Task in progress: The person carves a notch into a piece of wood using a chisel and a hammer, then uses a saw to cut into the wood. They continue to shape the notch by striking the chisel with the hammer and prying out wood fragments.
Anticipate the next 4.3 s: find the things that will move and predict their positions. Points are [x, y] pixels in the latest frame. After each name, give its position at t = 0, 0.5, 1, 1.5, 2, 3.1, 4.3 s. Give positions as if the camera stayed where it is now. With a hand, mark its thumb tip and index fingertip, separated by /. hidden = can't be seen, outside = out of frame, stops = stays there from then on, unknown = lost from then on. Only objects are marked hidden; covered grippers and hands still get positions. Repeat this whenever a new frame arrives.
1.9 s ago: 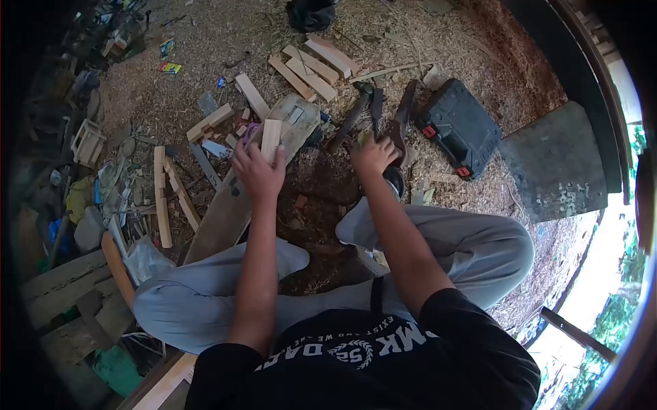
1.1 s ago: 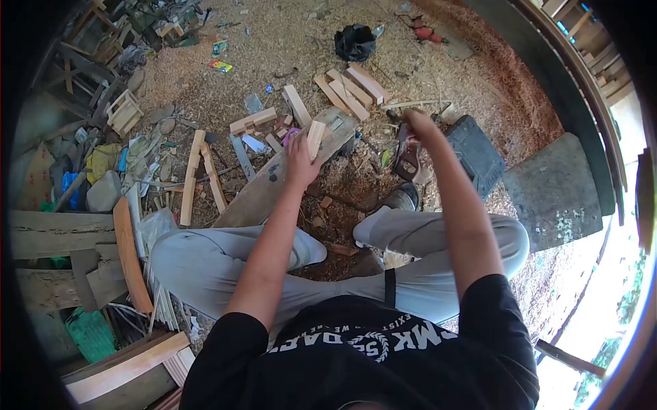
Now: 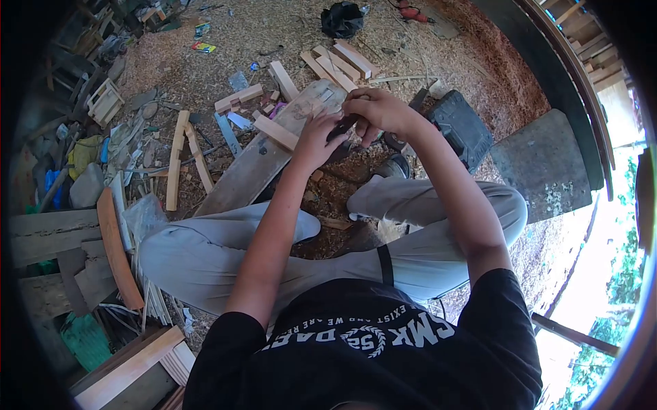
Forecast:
short pale wood block: [279, 134] [279, 134] [279, 134] [279, 134] [288, 140] [282, 148] [282, 152]
ball-peen hammer: [346, 125] [343, 133] [348, 172] [361, 140] [346, 136] stops
dark steel chisel: hidden [364, 120] [371, 108] [381, 92] [308, 98] [256, 129] [277, 122]
left hand: [344, 136]/[340, 118] [352, 140]/[345, 131] [357, 168]/[356, 156] [350, 147]/[346, 137] [277, 143]/[275, 120] [272, 165]/[260, 148] [259, 150]/[262, 137]
right hand: [347, 109]/[346, 114] [369, 131]/[369, 123] [375, 155]/[371, 148] [380, 95]/[385, 95] [311, 87]/[313, 86] [248, 128]/[252, 119] [260, 125]/[269, 116]

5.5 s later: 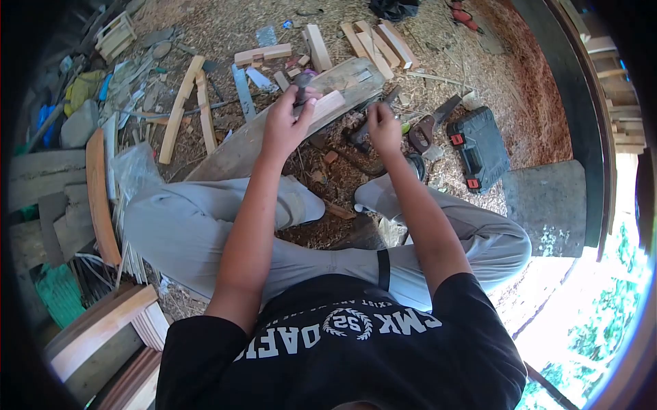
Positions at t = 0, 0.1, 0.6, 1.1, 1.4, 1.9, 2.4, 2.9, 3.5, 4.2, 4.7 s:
ball-peen hammer: [373, 119] [373, 119] [379, 116] [378, 133] [390, 124] [384, 188] [378, 180] [366, 163] [358, 156] [375, 164] [396, 151]
dark steel chisel: [301, 94] [301, 94] [306, 100] [293, 88] [292, 85] [295, 89] [295, 86] [302, 87] [314, 96] [326, 106] [318, 109]
left hand: [312, 100]/[314, 92] [315, 95]/[316, 88] [318, 94]/[320, 100] [300, 71]/[300, 92] [307, 75]/[307, 93] [310, 77]/[308, 92] [309, 79]/[308, 96] [328, 77]/[318, 99] [326, 102]/[325, 96] [334, 111]/[334, 101] [328, 92]/[318, 108]
right hand: [373, 107]/[375, 110] [369, 127]/[371, 124] [368, 135]/[360, 125] [379, 142]/[381, 127] [390, 141]/[396, 127] [361, 177]/[367, 179] [369, 169]/[367, 176] [359, 183]/[364, 185] [362, 173]/[355, 194] [365, 193]/[362, 216] [377, 174]/[365, 196]

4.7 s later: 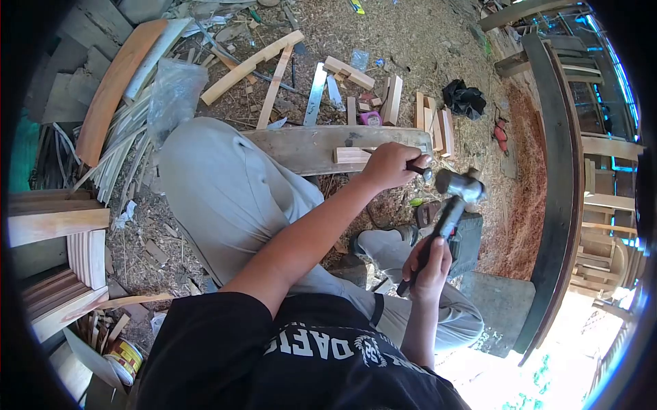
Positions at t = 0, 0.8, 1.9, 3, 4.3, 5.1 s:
ball-peen hammer: [443, 225] [439, 223] [428, 227] [471, 251] [428, 220] [381, 228]
dark steel chisel: [411, 166] [411, 164] [411, 160] [410, 163] [407, 155] [390, 187]
left hand: [428, 160]/[408, 164] [426, 157]/[410, 164] [425, 151]/[409, 159] [426, 153]/[409, 161] [421, 146]/[405, 156] [415, 189]/[402, 194]
right hand: [446, 239]/[422, 248] [443, 229]/[415, 245] [432, 231]/[413, 249] [481, 252]/[447, 250] [430, 220]/[410, 241] [407, 206]/[397, 208]

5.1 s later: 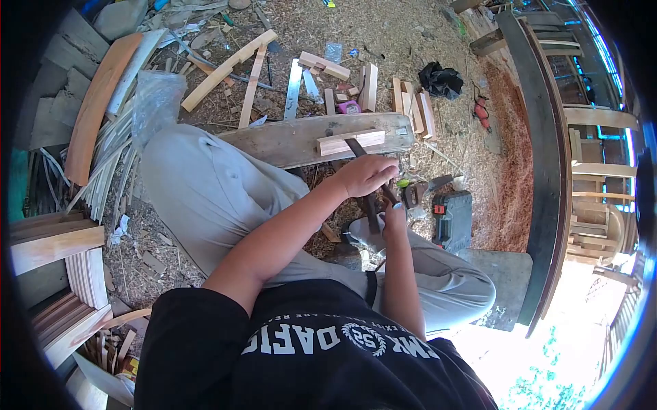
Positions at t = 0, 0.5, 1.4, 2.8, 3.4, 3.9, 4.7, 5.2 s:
short pale wood block: [351, 141] [351, 141] [359, 146] [347, 130] [347, 141] [348, 143] [349, 139] [338, 143]
ball-peen hammer: [371, 213] [342, 219] stops
dark steel chisel: [372, 169] [369, 183] [412, 170] [413, 188] [410, 188] [384, 182] [376, 171] [392, 166]
left hand: [396, 169]/[385, 175] [350, 123]/[346, 124] [352, 132]/[346, 133] [350, 154]/[353, 140] [351, 151]/[357, 133] [355, 156]/[349, 140] [353, 155]/[344, 134] [386, 164]/[394, 155]
right hand: [393, 188]/[383, 191] [375, 209]/[366, 211] [426, 181]/[423, 180] [413, 207]/[403, 204] [413, 207]/[404, 206] [393, 204]/[390, 201] [389, 189]/[385, 187] [426, 164]/[419, 167]

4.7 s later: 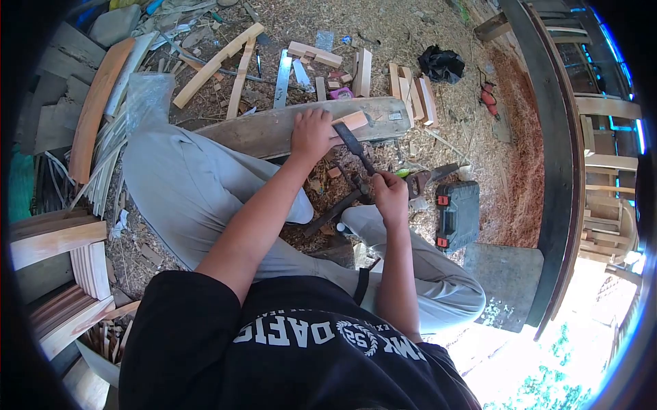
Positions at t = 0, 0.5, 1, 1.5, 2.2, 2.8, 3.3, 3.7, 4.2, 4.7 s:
ball-peen hammer: [336, 210] [336, 210] [336, 210] [342, 203] [349, 202] [355, 195] [452, 171] [413, 181] [413, 178] [450, 202]
dark steel chisel: [361, 157] [374, 150] [363, 133] [343, 78] [368, 107] [369, 99] [373, 108] [375, 117] [370, 115] [334, 110]
left hand: [338, 142]/[327, 120] [371, 149]/[378, 139] [361, 137]/[364, 129] [337, 61]/[358, 87] [373, 111]/[365, 126] [382, 105]/[367, 116] [386, 111]/[378, 117] [388, 121]/[377, 122] [376, 120]/[375, 118] [376, 120]/[359, 113]
right hand: [375, 176]/[373, 174] [409, 145]/[402, 149] [388, 170]/[381, 173] [328, 204]/[346, 194] [332, 209]/[342, 200] [352, 187]/[357, 190] [448, 182]/[444, 163] [414, 203]/[399, 215] [413, 200]/[401, 224] [452, 215]/[426, 224]

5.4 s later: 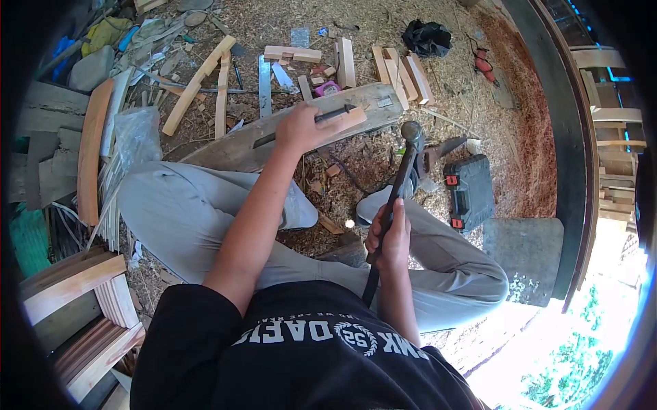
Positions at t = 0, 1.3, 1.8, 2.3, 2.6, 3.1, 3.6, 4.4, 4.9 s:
ball-peen hammer: [396, 188] [403, 188] [407, 184] [419, 137] [424, 134] [413, 146] [417, 145] [402, 155] [404, 152]
dark steel chisel: [305, 124] [349, 82] [355, 90] [359, 94] [361, 96] [362, 99] [369, 101] [370, 107] [367, 110]
left hand: [334, 127]/[317, 116] [367, 84]/[354, 101] [370, 89]/[358, 105] [372, 94]/[364, 104] [373, 98]/[366, 104] [376, 98]/[368, 104] [376, 105]/[369, 109] [377, 111]/[372, 110] [373, 114]/[371, 115]
right hand: [402, 200]/[381, 213] [405, 200]/[387, 215] [407, 201]/[391, 218] [419, 172]/[417, 194] [424, 173]/[422, 194] [416, 171]/[415, 196] [420, 170]/[411, 196] [408, 176]/[397, 202] [409, 177]/[404, 198]

